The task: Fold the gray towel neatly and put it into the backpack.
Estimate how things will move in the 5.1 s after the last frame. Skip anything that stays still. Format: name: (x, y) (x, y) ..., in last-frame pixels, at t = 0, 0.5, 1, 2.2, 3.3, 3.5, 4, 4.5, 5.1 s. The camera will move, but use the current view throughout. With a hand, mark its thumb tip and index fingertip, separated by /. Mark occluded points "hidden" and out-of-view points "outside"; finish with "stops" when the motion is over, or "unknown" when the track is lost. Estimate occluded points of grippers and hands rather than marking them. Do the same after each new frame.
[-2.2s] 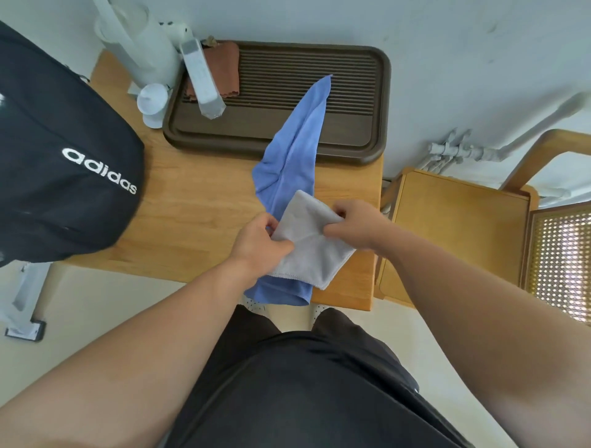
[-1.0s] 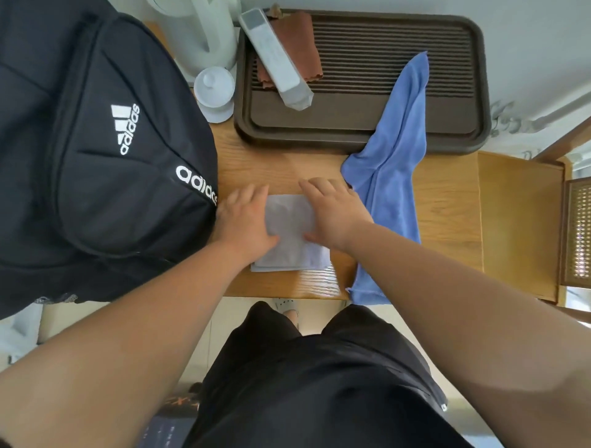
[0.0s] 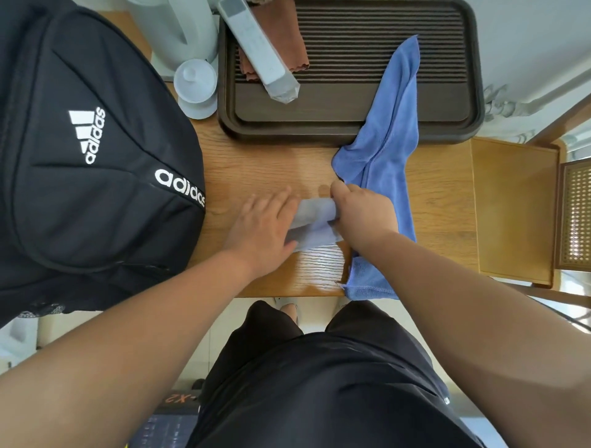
gray towel: (309, 222) (305, 233) (306, 239) (332, 197) (152, 102) outside hidden outside (5, 237)
black Adidas backpack: (88, 162) (88, 162) (88, 162) (88, 162) (98, 205) (89, 204) (58, 223) (58, 223) (22, 192)
left hand: (299, 239)/(297, 192) (308, 275)/(297, 223) (308, 266)/(299, 223) (317, 229)/(310, 197) outside outside outside outside outside
right hand: (346, 213)/(341, 201) (327, 229)/(336, 216) (310, 224)/(311, 192) (343, 184)/(366, 120) outside outside unknown

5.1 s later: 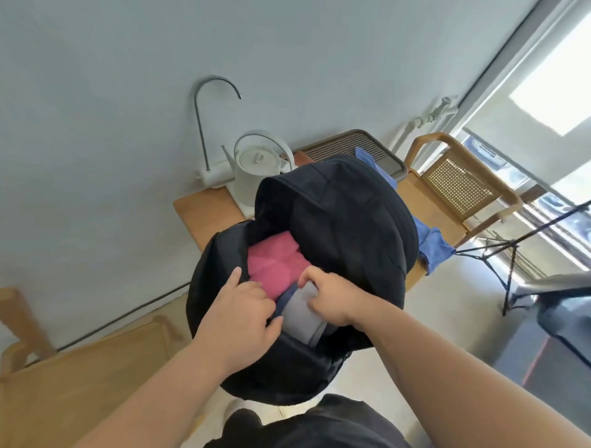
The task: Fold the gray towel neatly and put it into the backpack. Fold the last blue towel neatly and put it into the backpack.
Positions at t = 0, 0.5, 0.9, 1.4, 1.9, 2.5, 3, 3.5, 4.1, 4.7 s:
gray towel: (303, 315) (328, 325) (329, 326) (333, 323) (343, 321) (366, 294) hidden hidden hidden hidden
blue yoga towel: (427, 240) (427, 240) (427, 240) (427, 240) (427, 240) (427, 240) (427, 240) (427, 240) (438, 205) (454, 183)
black Adidas backpack: (305, 277) (310, 277) (310, 277) (310, 277) (313, 271) (319, 270) (304, 264) stops
left hand: (281, 317)/(263, 331) (293, 315)/(299, 307) (317, 300)/(341, 278) (317, 278)/(325, 277) (319, 336)/(344, 328) (352, 291)/(334, 303) (475, 293)/(462, 295) (492, 280)/(476, 263) (440, 250)/(433, 246) (472, 199)/(478, 198)
right hand: (314, 297)/(302, 286) (325, 311)/(332, 311) (354, 348)/(357, 352) (341, 323)/(335, 291) (384, 331)/(392, 310) (395, 277)/(386, 254) (430, 316)/(419, 291) (503, 306)/(489, 276) (492, 257)/(481, 236) (469, 214)/(454, 207)

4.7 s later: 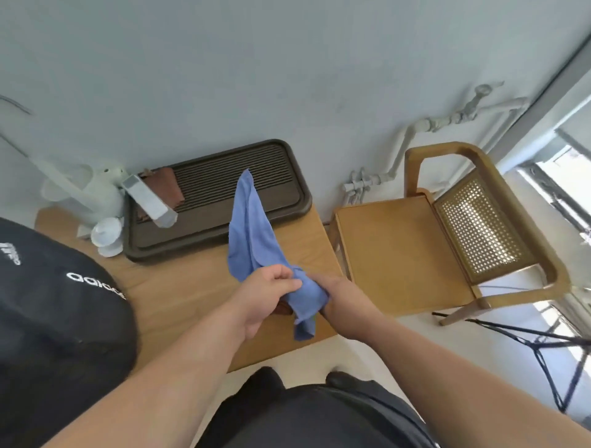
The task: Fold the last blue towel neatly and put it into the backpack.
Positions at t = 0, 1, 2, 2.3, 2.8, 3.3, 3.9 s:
blue yoga towel: (263, 251) (404, 233) (447, 237) (413, 275) (326, 287) (266, 360) (257, 329)
left hand: (300, 282)/(298, 287) (487, 134)/(454, 160) (481, 165)/(465, 133) (419, 187)/(428, 180) (259, 237)/(278, 244) (156, 334)/(170, 336) (157, 317)/(166, 317)
right hand: (313, 302)/(299, 283) (504, 124)/(469, 153) (444, 146)/(453, 168) (420, 176)/(423, 191) (365, 297)/(379, 283) (357, 318)/(356, 326) (333, 272)/(323, 282)

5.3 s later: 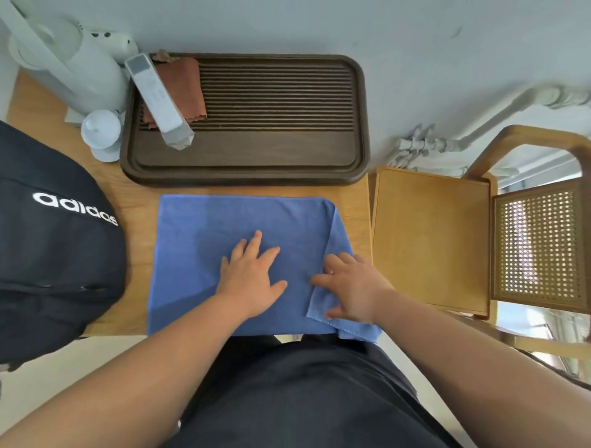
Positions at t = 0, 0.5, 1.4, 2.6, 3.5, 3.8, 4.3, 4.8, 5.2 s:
blue yoga towel: (259, 263) (270, 268) (286, 273) (242, 271) (240, 268) (240, 271) (244, 269) (242, 271) (240, 272)
left hand: (285, 279)/(275, 242) (283, 290)/(276, 246) (374, 284)/(365, 282) (217, 311)/(217, 318) (221, 321)/(209, 315) (219, 323)/(211, 319) (215, 320)/(212, 318) (207, 324)/(209, 319) (206, 321)/(213, 317)
right hand: (325, 311)/(312, 280) (380, 256)/(379, 252) (389, 222)/(391, 224) (236, 252)/(239, 214) (319, 328)/(334, 317) (327, 332)/(328, 306) (324, 336)/(340, 310) (336, 329)/(326, 324) (316, 347)/(325, 338)

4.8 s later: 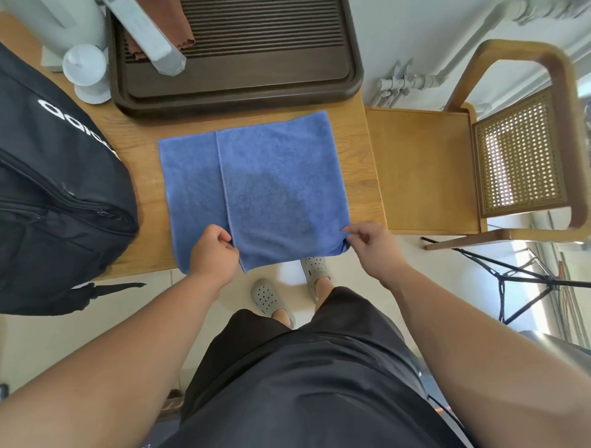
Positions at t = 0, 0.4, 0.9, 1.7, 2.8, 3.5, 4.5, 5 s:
blue yoga towel: (255, 192) (254, 190) (256, 186) (257, 185) (246, 196) (276, 193) (281, 197) (283, 188)
left hand: (228, 248)/(230, 242) (227, 244)/(233, 238) (235, 233)/(232, 224) (245, 235)/(250, 229) (237, 258)/(218, 231) (249, 220)/(242, 181) (220, 207)/(221, 209) (218, 192)/(222, 191)
right hand: (352, 236)/(342, 233) (337, 251)/(344, 242) (307, 259)/(325, 232) (296, 252)/(309, 239) (256, 216)/(251, 181) (305, 203)/(300, 176) (335, 194)/(336, 186) (344, 158)/(351, 152)

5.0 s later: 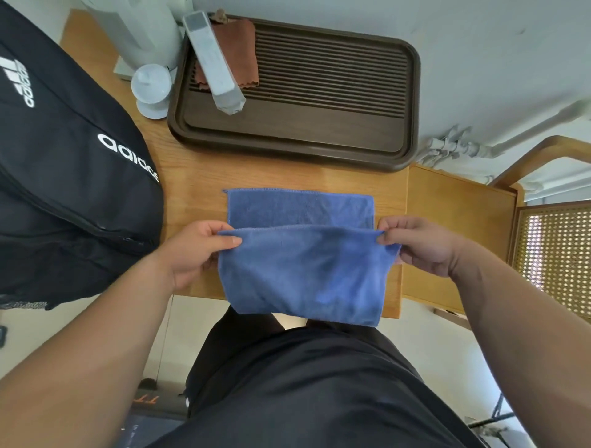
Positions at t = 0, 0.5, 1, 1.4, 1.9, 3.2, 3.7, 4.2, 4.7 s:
blue yoga towel: (304, 257) (303, 251) (301, 244) (302, 244) (300, 254) (308, 225) stops
left hand: (240, 241)/(245, 242) (243, 195)/(247, 198) (242, 170)/(243, 174) (242, 173)/(242, 164) (238, 195)/(244, 182) (242, 260)/(241, 245) (296, 223)/(279, 186) (302, 237)/(279, 189) (249, 211)/(221, 199)
right hand: (373, 244)/(382, 241) (366, 202)/(364, 208) (364, 179)/(363, 183) (371, 184)/(377, 180) (372, 211)/(371, 207) (365, 265)/(365, 255) (303, 219)/(322, 184) (310, 228)/(333, 188) (283, 229)/(310, 193)

